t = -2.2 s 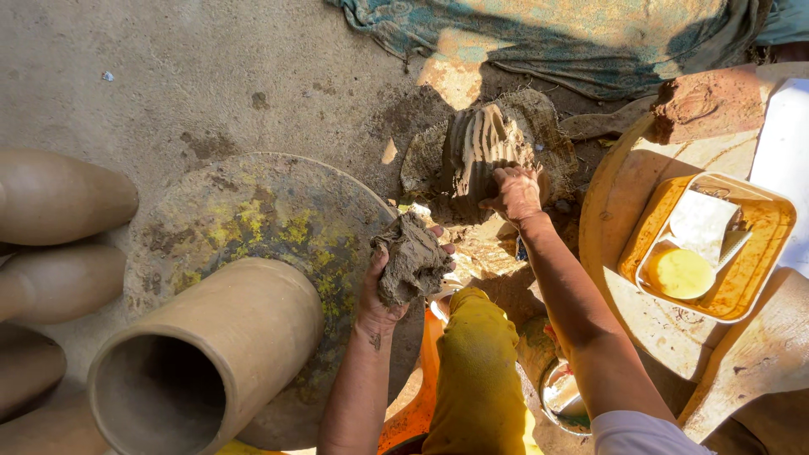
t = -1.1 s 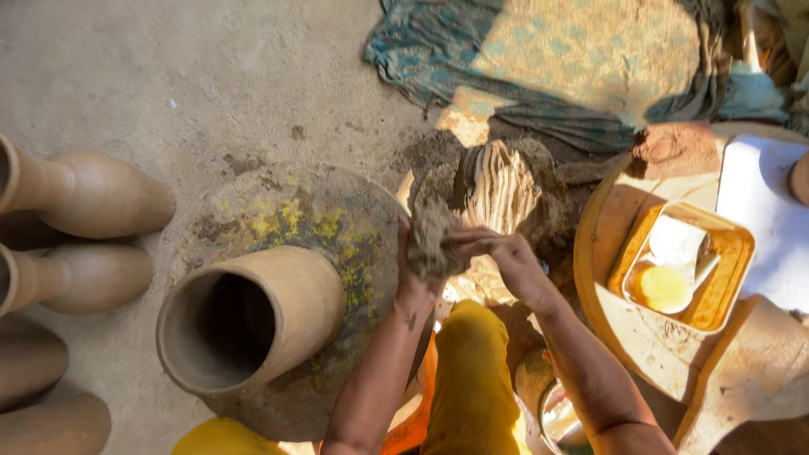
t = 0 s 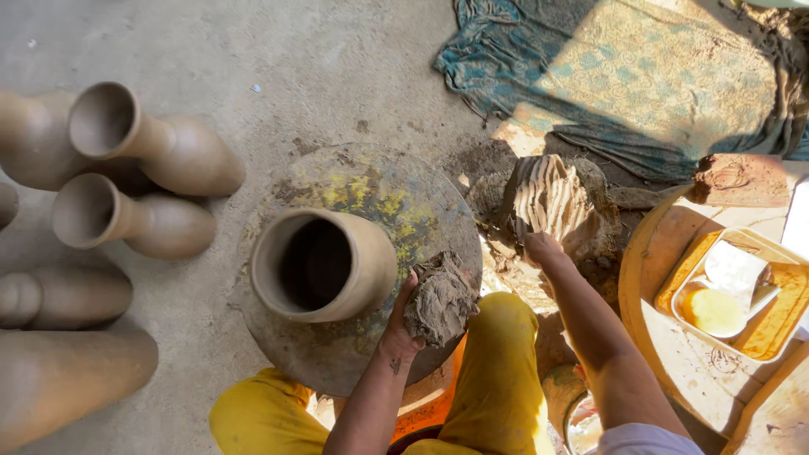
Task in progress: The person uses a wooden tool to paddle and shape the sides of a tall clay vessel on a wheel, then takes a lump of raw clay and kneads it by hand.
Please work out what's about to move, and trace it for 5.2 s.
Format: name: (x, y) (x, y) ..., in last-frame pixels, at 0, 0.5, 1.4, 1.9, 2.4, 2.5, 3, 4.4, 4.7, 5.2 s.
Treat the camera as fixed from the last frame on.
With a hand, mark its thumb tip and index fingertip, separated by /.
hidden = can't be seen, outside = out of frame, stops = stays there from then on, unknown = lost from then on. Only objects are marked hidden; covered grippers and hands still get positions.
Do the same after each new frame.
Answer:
lump of raw gray-brown clay: (441, 301) (445, 336) outside (356, 445) (384, 443) (384, 431) (374, 400) outside (368, 427) (364, 416)
left hand: (411, 272)/(454, 263) (411, 322)/(455, 304) outside/(383, 414) outside/(343, 398) outside/(303, 371) outside/(334, 369) (391, 454)/(314, 360) outside/(324, 396) outside/(364, 389) outside/(332, 364)
right hand: (524, 238)/(524, 248) (534, 431)/(584, 359) outside/(409, 391) outside/(394, 418) outside/(395, 376) outside/(394, 376) (381, 413)/(405, 382) outside/(398, 360) outside/(407, 362) outside/(396, 350)

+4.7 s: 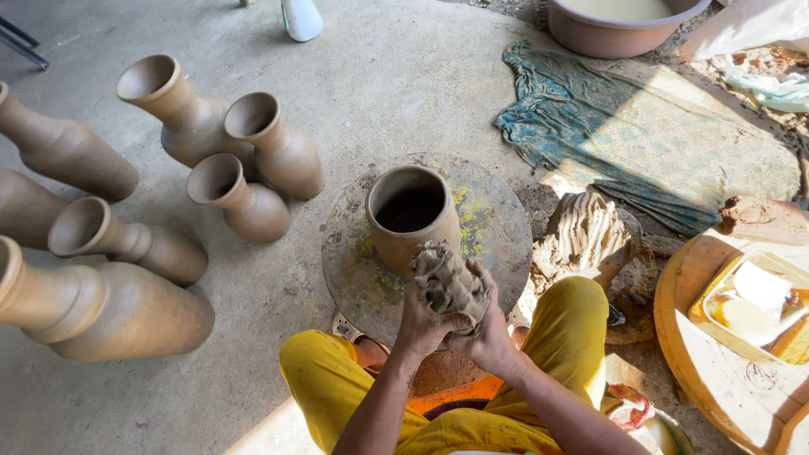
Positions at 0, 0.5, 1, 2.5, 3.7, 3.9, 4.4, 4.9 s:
lump of raw gray-brown clay: (450, 286) (448, 277) (436, 279) (431, 254) (476, 284) (477, 287) (476, 264) (487, 261)
left hand: (470, 313)/(451, 258) (456, 297)/(431, 239) (455, 293)/(442, 259) (459, 288)/(442, 249) (487, 338)/(473, 294) (487, 341)/(475, 278) (494, 341)/(488, 299) (490, 341)/(474, 269)
right hand: (440, 339)/(479, 254) (443, 342)/(470, 250) (451, 340)/(472, 255) (442, 346)/(461, 253) (513, 258)/(486, 213) (491, 291)/(474, 209) (502, 282)/(487, 201) (475, 271)/(490, 199)

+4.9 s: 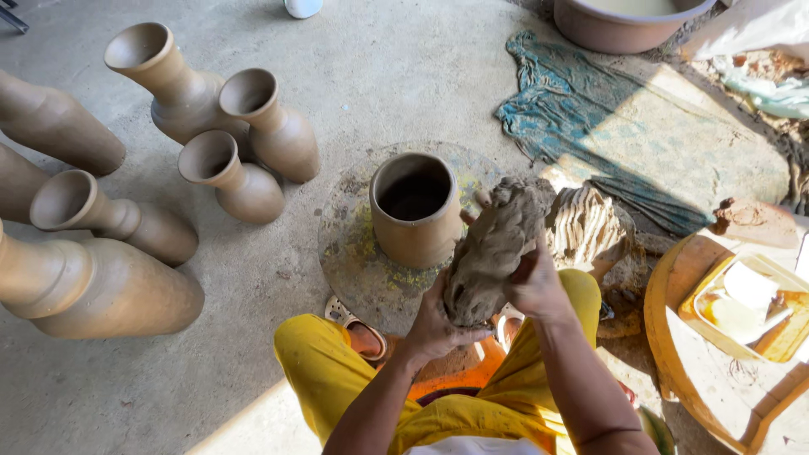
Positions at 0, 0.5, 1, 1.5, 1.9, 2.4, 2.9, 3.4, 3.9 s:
lump of raw gray-brown clay: (492, 253) (492, 234) (475, 254) (460, 282) (479, 277) (494, 259) (504, 253) (485, 250) (431, 297)
left hand: (491, 334)/(476, 261) (489, 323)/(450, 246) (485, 310)/(466, 266) (463, 328)/(466, 243) (481, 347)/(501, 283) (487, 345)/(501, 278) (477, 345)/(494, 275) (389, 270)/(401, 227) (416, 260)/(437, 233)
right hand: (483, 263)/(498, 190) (472, 232)/(516, 188) (488, 274)/(496, 176) (445, 292)/(435, 262) (465, 262)/(462, 220) (490, 240)/(493, 191) (507, 224)/(521, 176) (563, 253)/(556, 193) (429, 300)/(430, 225)

